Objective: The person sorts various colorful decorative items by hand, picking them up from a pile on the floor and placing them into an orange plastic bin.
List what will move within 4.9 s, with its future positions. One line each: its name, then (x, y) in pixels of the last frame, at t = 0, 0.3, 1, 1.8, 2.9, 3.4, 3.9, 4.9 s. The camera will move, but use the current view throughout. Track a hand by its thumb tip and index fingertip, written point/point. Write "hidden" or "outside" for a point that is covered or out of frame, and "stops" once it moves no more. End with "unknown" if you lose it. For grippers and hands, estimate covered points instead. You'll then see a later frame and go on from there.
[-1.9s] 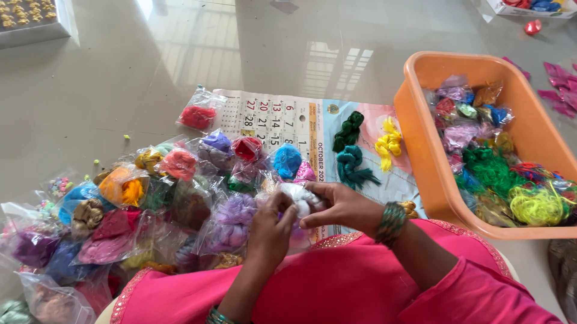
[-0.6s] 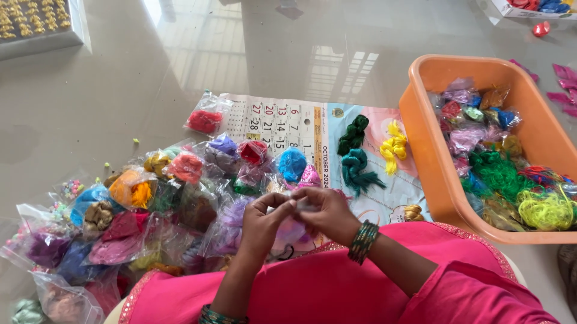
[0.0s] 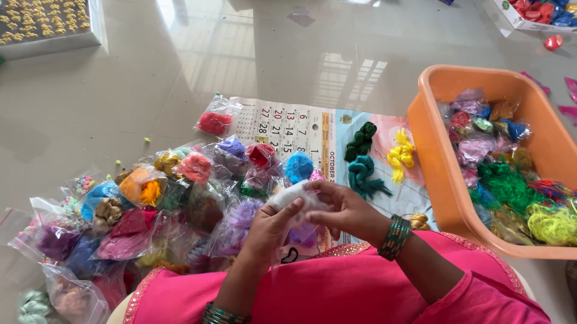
white thread bundle in clear bag: (294, 198) (300, 210) (295, 199) (304, 198) (288, 146) stops
dark green thread skein: (361, 140) (361, 140) (361, 140) (361, 140) (361, 140) (361, 140) (361, 140) (329, 140)
yellow thread skein: (400, 155) (400, 155) (400, 155) (400, 155) (400, 155) (400, 155) (401, 156) (387, 195)
small clear zip bag: hidden hidden hidden hidden (285, 193) (299, 205) (290, 203) (262, 188)
left hand: (295, 202)/(301, 201) (297, 205)/(306, 205) (304, 212)/(305, 206) (296, 208)/(292, 196) (277, 196)/(267, 181) (287, 205)/(289, 194) (281, 201)/(283, 198) (257, 184)/(263, 182)
right hand: (312, 217)/(303, 191) (297, 229)/(290, 212) (315, 207)/(307, 187) (321, 196)/(316, 194) (314, 202)/(300, 186) (326, 194)/(319, 186) (388, 165)/(397, 154) (326, 139)/(325, 137)

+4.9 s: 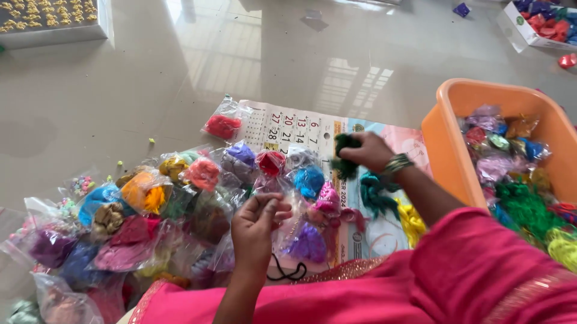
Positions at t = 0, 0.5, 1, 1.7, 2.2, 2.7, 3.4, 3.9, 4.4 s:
dark green thread skein: (345, 154) (338, 247) (325, 236) (325, 240) (319, 242) (315, 245) (335, 250) (332, 242) (331, 230)
small clear zip bag: (278, 205) (307, 228) (309, 222) (304, 217) (302, 219) (300, 220) (304, 221) stops
left hand: (274, 201)/(279, 199) (306, 221)/(308, 219) (308, 223)/(306, 225) (295, 216)/(290, 218) (289, 229)/(302, 219) (301, 228)/(297, 219) (296, 231)/(298, 219) (313, 238)/(316, 224) (318, 238)/(317, 233)
right hand: (343, 153)/(341, 150) (326, 255)/(312, 217) (322, 246)/(318, 220) (321, 241)/(320, 226) (315, 246)/(313, 223) (308, 247)/(312, 231) (339, 229)/(323, 214) (323, 238)/(316, 226) (321, 234)/(323, 222)

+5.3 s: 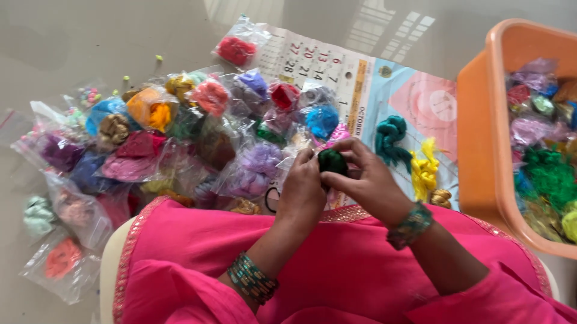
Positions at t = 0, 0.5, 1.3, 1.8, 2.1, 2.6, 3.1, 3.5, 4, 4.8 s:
dark green thread skein: (332, 163) (332, 178) (330, 179) (336, 182) (340, 184) (332, 170) (324, 178) (411, 155) (358, 197) (358, 197)
small clear zip bag: (317, 157) hidden hidden hidden hidden (326, 175) (376, 163) (410, 155) (359, 196) (359, 196)
left hand: (327, 184)/(322, 158) (326, 178)/(325, 155) (330, 187)/(323, 165) (342, 178)/(344, 157) (328, 174)/(333, 157) (315, 176)/(326, 155) (319, 185)/(336, 168) (315, 156)/(317, 139) (111, 216)/(99, 196) (159, 305)/(122, 297)
right hand: (327, 175)/(331, 152) (338, 173)/(323, 171) (338, 186)/(331, 169) (342, 160)/(352, 156) (342, 168)/(343, 158) (350, 159)/(346, 155) (325, 192)/(326, 186) (408, 140)/(411, 150) (393, 163)/(388, 159) (521, 202)/(536, 217)

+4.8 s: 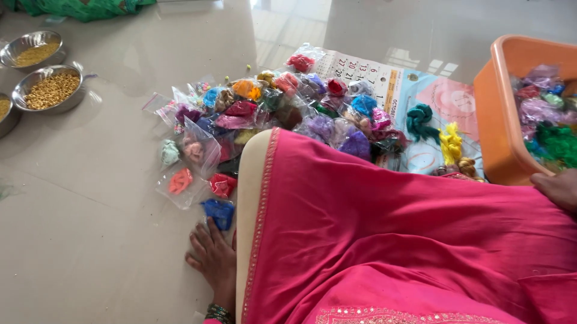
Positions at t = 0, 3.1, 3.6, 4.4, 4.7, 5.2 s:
teal thread skein: (420, 122) (412, 145) (448, 118) (408, 142) (408, 145) (410, 136)
small clear zip bag: hidden hidden (380, 113) (392, 118) (389, 125) (390, 124)
right hand: (531, 177)/(547, 192) (413, 156)/(413, 129) (450, 108)/(445, 118) (401, 132)/(405, 133) (399, 134)/(404, 136) (404, 124)/(411, 126)

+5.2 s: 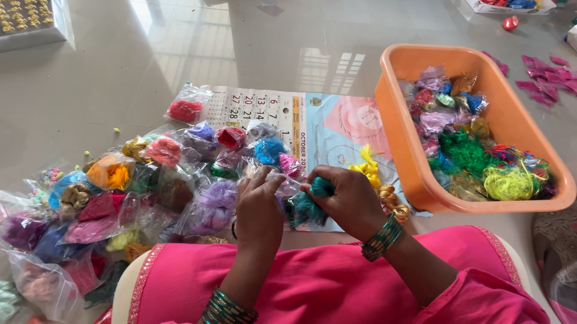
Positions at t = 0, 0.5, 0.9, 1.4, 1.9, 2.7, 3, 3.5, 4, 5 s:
teal thread skein: (311, 201) (305, 202) (298, 193) (301, 192) (300, 200) (299, 195) (286, 188) (294, 188) (295, 198) (286, 201)
left hand: (270, 192)/(280, 176) (286, 195)/(292, 174) (300, 195)/(303, 182) (300, 203)/(304, 193) (303, 197)/(303, 181) (295, 196)/(293, 171) (297, 194)/(294, 184) (295, 206)/(300, 197) (287, 203)/(287, 175) (283, 210)/(288, 179)
right hand: (300, 188)/(311, 185) (305, 176)/(300, 183) (305, 180)/(292, 182) (302, 198)/(298, 190) (307, 196)/(305, 193) (300, 195)/(301, 185) (298, 200)/(290, 198) (305, 195)/(308, 193) (302, 220)/(292, 200) (289, 226)/(285, 207)

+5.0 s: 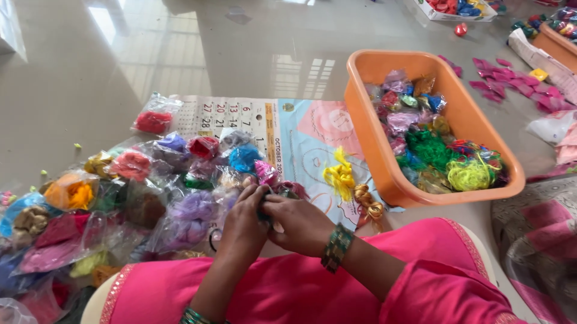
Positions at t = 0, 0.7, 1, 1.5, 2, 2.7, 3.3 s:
teal thread skein: (265, 207) (164, 189) (165, 198) (196, 186) (182, 180) stops
small clear zip bag: hidden (164, 189) (165, 198) (194, 187) (182, 180) stops
dusty pink thread skein: (293, 190) (293, 190) (293, 190) (280, 188) (297, 145) (321, 171) (297, 174)
left hand: (262, 216)/(265, 185) (156, 192)/(149, 177) (143, 200)/(137, 186) (176, 194)/(169, 178) (150, 193)/(143, 186) (170, 171)/(159, 162) (261, 188)/(267, 177)
right hand: (268, 232)/(263, 213) (355, 147)/(354, 147) (311, 178)/(309, 174) (281, 188)/(286, 178) (309, 136)/(305, 137) (315, 168)/(313, 178) (317, 153)/(311, 145)

